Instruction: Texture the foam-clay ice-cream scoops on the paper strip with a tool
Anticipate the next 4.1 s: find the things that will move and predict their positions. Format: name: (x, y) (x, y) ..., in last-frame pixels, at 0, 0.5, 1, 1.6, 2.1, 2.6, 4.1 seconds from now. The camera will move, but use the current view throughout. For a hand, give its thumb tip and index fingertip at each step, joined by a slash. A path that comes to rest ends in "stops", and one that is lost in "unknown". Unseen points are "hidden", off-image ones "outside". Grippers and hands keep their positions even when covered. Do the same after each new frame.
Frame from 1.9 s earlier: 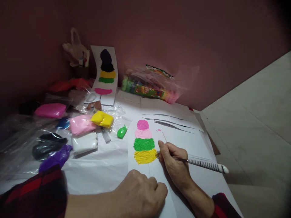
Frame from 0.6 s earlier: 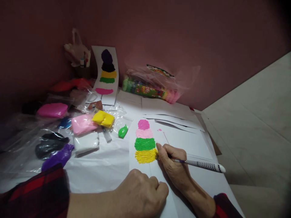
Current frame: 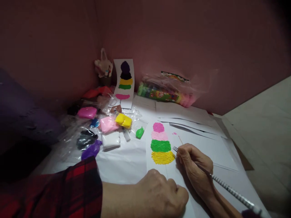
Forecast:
metal fork with white patterned handle: (213, 177) (208, 171) (215, 160) (206, 156) (207, 155) (200, 152) (203, 153)
left hand: (174, 193)/(174, 197) (174, 195)/(178, 193) (168, 192)/(175, 195) (166, 192)/(172, 196) (168, 191)/(172, 194) (165, 190)/(172, 191) (165, 188)/(172, 191)
right hand: (178, 148)/(181, 160) (175, 148)/(176, 146) (185, 142)/(181, 153) (184, 141)/(181, 155) stops

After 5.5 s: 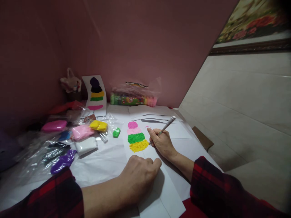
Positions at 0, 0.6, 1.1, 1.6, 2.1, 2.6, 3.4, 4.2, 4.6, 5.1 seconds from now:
metal fork with white patterned handle: (162, 131) (164, 130) (166, 130) (165, 130) (163, 130) (159, 126) (153, 135) (154, 138) stops
left hand: (146, 171)/(151, 172) (146, 171)/(151, 172) (146, 172)/(151, 172) (147, 173)/(152, 173) (148, 173)/(152, 174) (147, 174)/(152, 174) (147, 173)/(152, 173) (147, 174)/(152, 172) (148, 174)/(152, 172) (155, 169)/(154, 171)
right hand: (147, 127)/(150, 141) (148, 126)/(151, 140) (150, 125)/(152, 138) (150, 125)/(152, 139) (151, 125)/(153, 143) (154, 124)/(156, 138) (154, 135)/(157, 138) (158, 129)/(154, 130) (157, 129)/(155, 131) (155, 129)/(155, 133)

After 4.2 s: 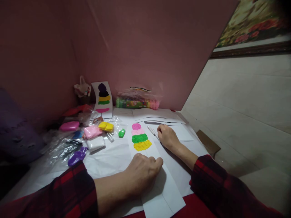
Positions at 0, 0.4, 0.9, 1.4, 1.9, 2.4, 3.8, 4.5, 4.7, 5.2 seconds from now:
white foam clay in clear packet: (95, 144) (95, 144) (95, 144) (95, 144) hidden hidden (137, 141) (139, 140) (139, 137) (141, 138)
left hand: (150, 171)/(155, 170) (150, 171)/(155, 169) (157, 166)/(156, 168) (138, 133)/(129, 140) (110, 130)/(108, 133) (100, 140)/(107, 139) (145, 143)/(140, 132) (149, 140)/(142, 135) (147, 136)/(141, 133) (147, 136)/(142, 135)
right hand: (160, 131)/(157, 131) (159, 131)/(158, 132) (157, 131)/(158, 134) (160, 127)/(159, 133) (159, 127)/(161, 136) (158, 129)/(160, 137) (151, 143)/(151, 150) (151, 144)/(152, 149) (153, 142)/(154, 147) (153, 140)/(153, 145)

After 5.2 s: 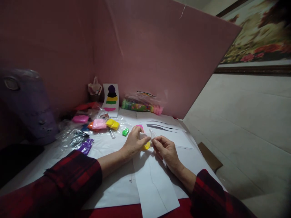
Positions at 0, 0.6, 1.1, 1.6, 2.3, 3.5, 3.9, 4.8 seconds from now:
white foam clay in clear packet: (143, 137) (144, 138) (145, 139) (152, 133) (150, 134) (144, 138) (148, 137) (147, 143)
left hand: (149, 137)/(144, 134) (149, 137)/(144, 136) (149, 137)/(144, 137) (150, 137)/(147, 127) (149, 146)/(147, 151) (151, 148)/(150, 153) (144, 132)/(146, 123) (149, 136)/(149, 134)
right hand: (153, 140)/(153, 145) (154, 141)/(152, 146) (151, 142)/(151, 147) (161, 138)/(158, 140) (155, 148)/(151, 150) (157, 145)/(150, 142) (157, 144)/(152, 138) (154, 145)/(151, 143)

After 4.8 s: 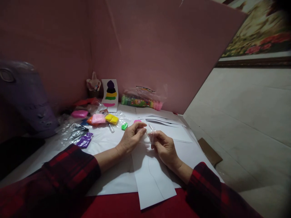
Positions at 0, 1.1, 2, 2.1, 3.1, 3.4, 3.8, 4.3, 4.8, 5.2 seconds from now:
left hand: (147, 130)/(147, 128) (146, 130)/(145, 131) (145, 129)/(144, 131) (145, 129)/(144, 131) (144, 130)/(145, 132) stops
right hand: (152, 138)/(149, 137) (153, 140)/(146, 133) (152, 141)/(145, 132) (152, 141)/(145, 133) (151, 140)/(144, 135) (151, 140)/(144, 135) (151, 141)/(143, 133) (150, 141)/(144, 136) stops

